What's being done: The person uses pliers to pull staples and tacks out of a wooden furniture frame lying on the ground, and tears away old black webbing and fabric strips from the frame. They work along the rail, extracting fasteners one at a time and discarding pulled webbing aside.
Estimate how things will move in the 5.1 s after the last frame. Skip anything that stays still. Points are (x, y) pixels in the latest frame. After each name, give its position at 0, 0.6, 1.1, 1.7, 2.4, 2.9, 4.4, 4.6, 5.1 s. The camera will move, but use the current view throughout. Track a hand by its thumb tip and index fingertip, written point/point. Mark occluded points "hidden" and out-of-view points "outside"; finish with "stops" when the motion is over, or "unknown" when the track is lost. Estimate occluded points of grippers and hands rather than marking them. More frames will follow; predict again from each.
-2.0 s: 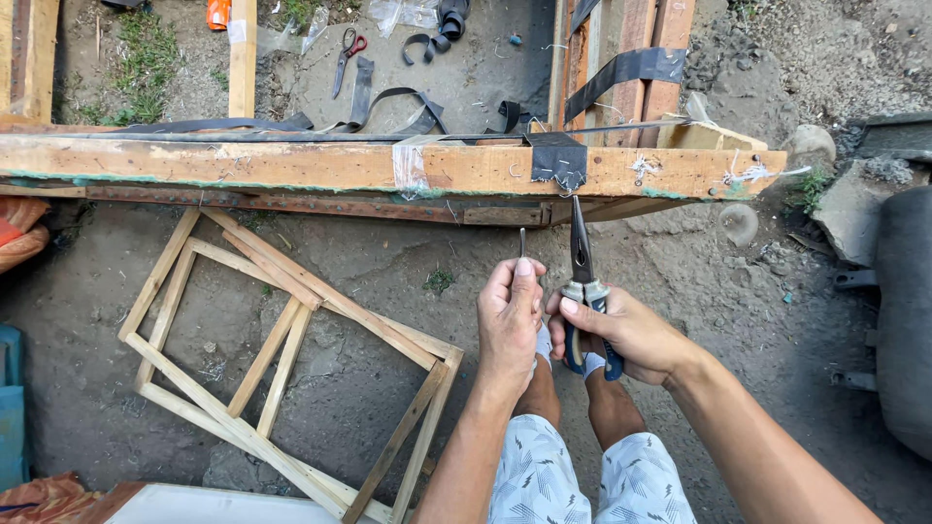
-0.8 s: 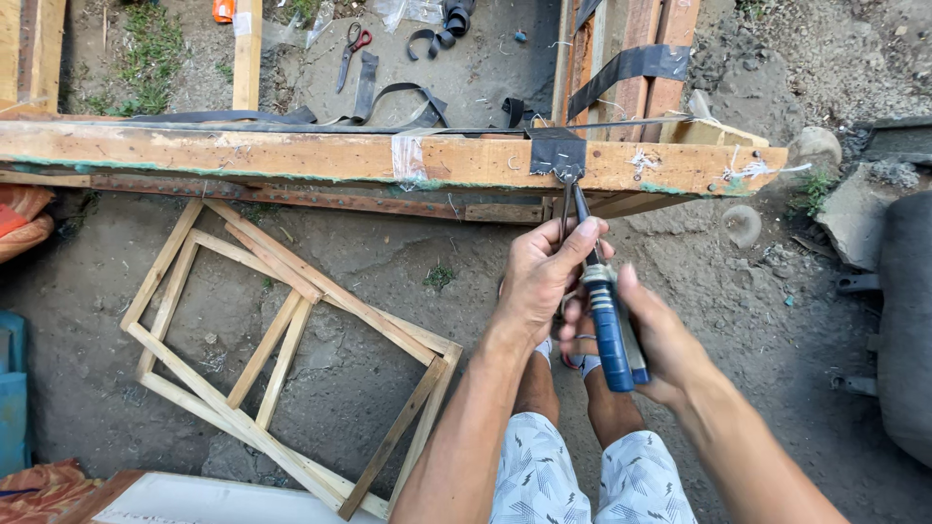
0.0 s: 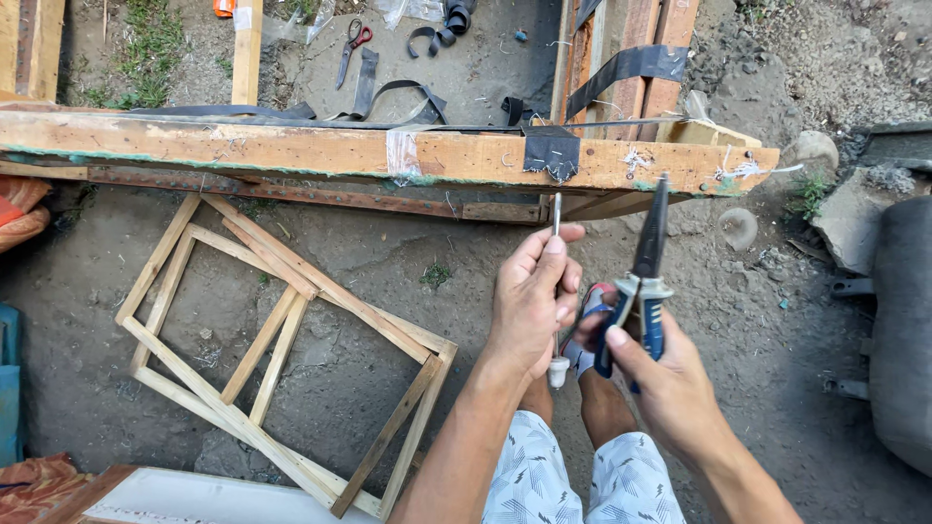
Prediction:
left hand: (556, 244)/(578, 235) (575, 217)/(597, 212) (565, 216)/(592, 211) (569, 259)/(598, 261) (564, 228)/(590, 252) (566, 232)/(590, 254) (570, 236)/(596, 265) (571, 234)/(597, 263) (565, 229)/(581, 261)
right hand: (626, 325)/(614, 299) (646, 342)/(628, 306) (599, 362)/(598, 332) (605, 392)/(612, 359) (582, 348)/(598, 334) (602, 383)/(609, 353) (619, 392)/(627, 359) (620, 391)/(624, 359) (592, 376)/(597, 349)

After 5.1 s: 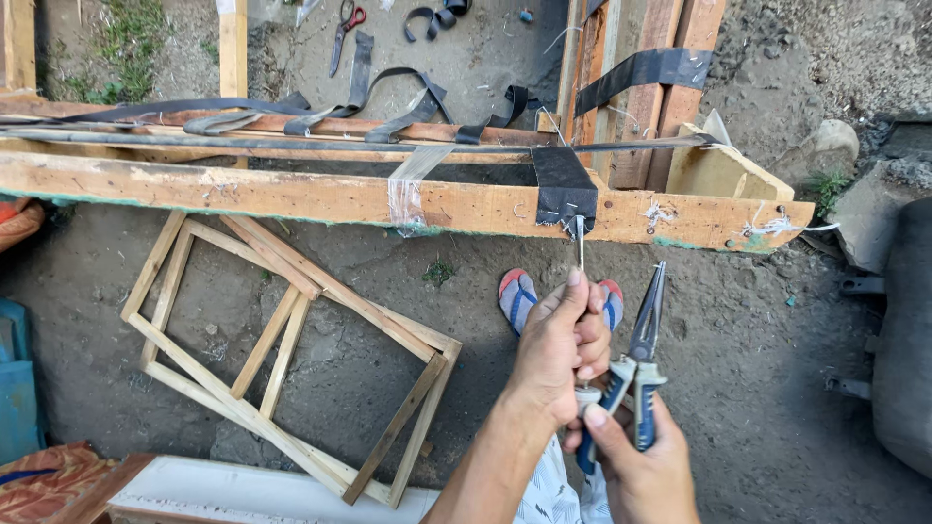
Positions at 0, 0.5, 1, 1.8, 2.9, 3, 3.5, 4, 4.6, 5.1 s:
left hand: (573, 269)/(590, 303) (573, 272)/(593, 311) (570, 255)/(582, 293) (555, 262)/(580, 289) (550, 243)/(572, 266) (549, 252)/(572, 275) (565, 266)/(587, 273) (572, 240)/(590, 246) (573, 234)/(585, 241) (558, 244)/(574, 252)
right hand: (598, 413)/(603, 381) (594, 411)/(607, 384) (571, 375)/(586, 352) (598, 407)/(600, 377) (563, 370)/(568, 353) (568, 382)/(577, 361) (645, 435)/(679, 372) (599, 428)/(672, 390) (608, 414)/(664, 397) (582, 411)/(618, 381)

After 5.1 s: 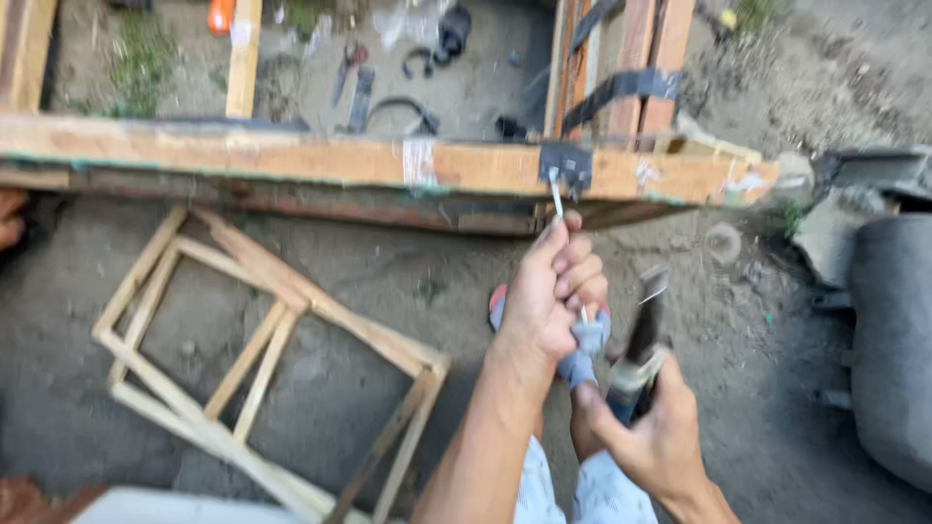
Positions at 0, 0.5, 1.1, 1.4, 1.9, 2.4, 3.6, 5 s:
left hand: (555, 223)/(570, 228) (560, 224)/(574, 231) (561, 220)/(577, 226) (560, 222)/(578, 229) (562, 219)/(577, 225) (565, 207)/(576, 215) (550, 207)/(561, 219) (506, 257)/(528, 278)
right hand: (581, 385)/(614, 355) (573, 368)/(621, 336) (595, 423)/(651, 373) (596, 408)/(650, 362) (591, 405)/(638, 359) (616, 395)/(650, 367) (545, 326)/(568, 317) (577, 280)/(557, 281)

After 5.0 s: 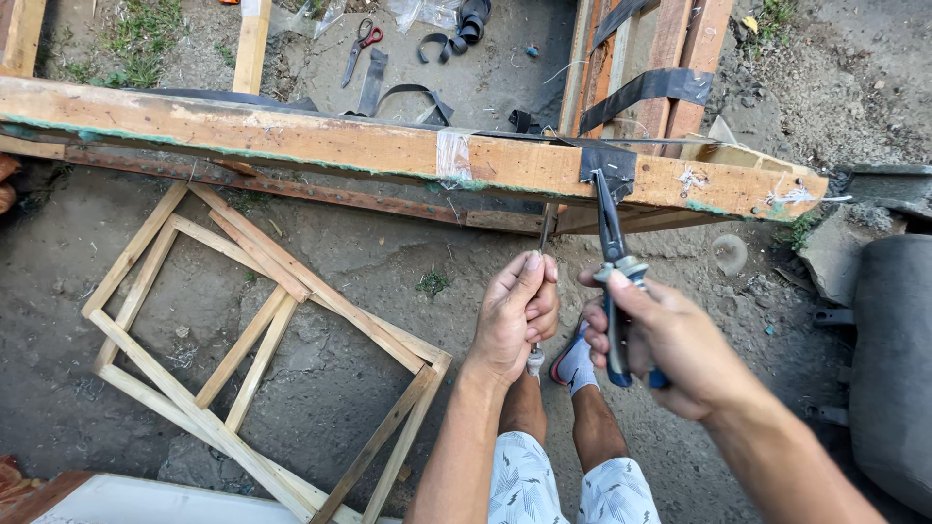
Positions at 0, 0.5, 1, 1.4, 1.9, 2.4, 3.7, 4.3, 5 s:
left hand: (530, 257)/(551, 279) (520, 265)/(540, 288) (531, 269)/(551, 292) (532, 270)/(552, 292) (543, 275)/(562, 297) (550, 274)/(568, 297) (550, 256)/(569, 273) (609, 213)/(625, 216) (618, 206)/(635, 209)
right hand: (600, 284)/(577, 284) (575, 302)/(580, 267) (628, 324)/(590, 303) (630, 348)/(595, 315) (639, 321)/(604, 301) (634, 324)/(596, 302) (654, 285)/(641, 278) (659, 369)/(679, 315) (692, 401)/(762, 349)

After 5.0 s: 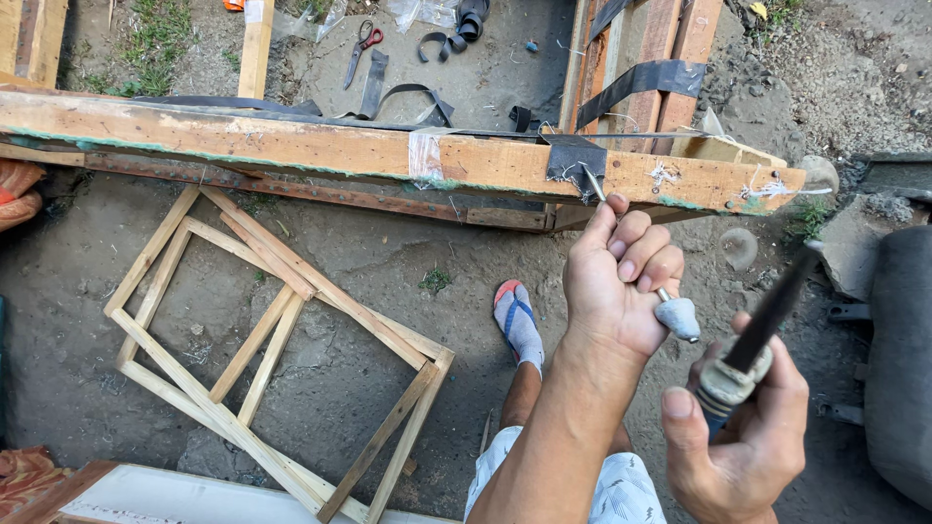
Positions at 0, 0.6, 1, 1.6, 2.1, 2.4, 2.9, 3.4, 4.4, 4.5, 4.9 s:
left hand: (601, 201)/(616, 204) (598, 201)/(611, 205) (595, 179)/(608, 187) (601, 198)/(613, 205) (592, 192)/(609, 206) (590, 198)/(611, 204) (617, 215)/(597, 182) (646, 286)/(639, 276) (728, 321)/(663, 310) (721, 315)/(658, 309) (694, 305)/(648, 300)
right hand: (668, 397)/(742, 345) (671, 393)/(741, 347) (674, 384)/(719, 363) (657, 403)/(718, 352) (621, 354)/(670, 294) (637, 314)/(695, 269) (644, 293)/(675, 286) (659, 320)/(690, 297) (719, 375)/(757, 316) (707, 378)/(756, 314) (672, 393)/(715, 311)

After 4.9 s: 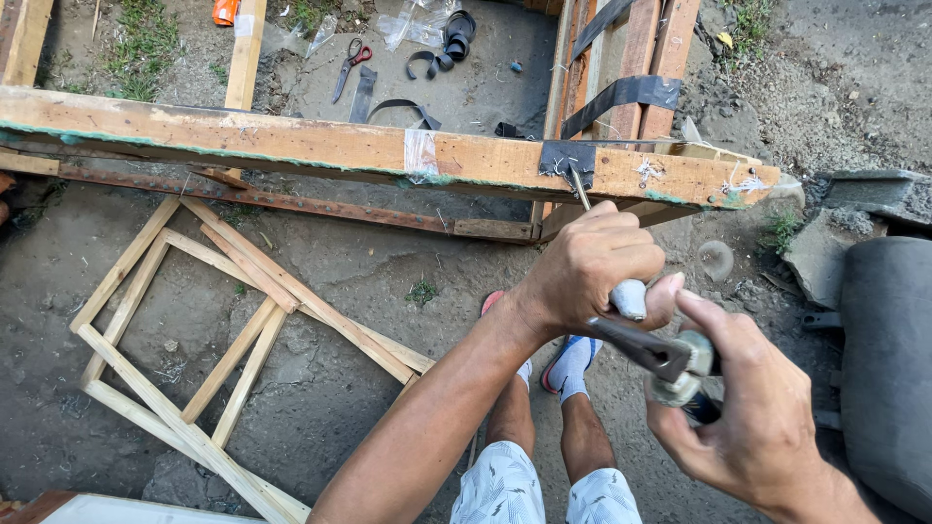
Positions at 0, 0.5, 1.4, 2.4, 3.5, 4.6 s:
left hand: (676, 292)/(633, 289) (671, 283)/(629, 289) (659, 255)/(622, 264) (644, 301)/(612, 294) (626, 276)/(591, 270) (639, 302)/(604, 296)
right hand: (658, 382)/(697, 296) (643, 391)/(643, 318) (649, 392)/(671, 337) (684, 401)/(696, 301) (626, 375)/(578, 324) (661, 398)/(688, 299)

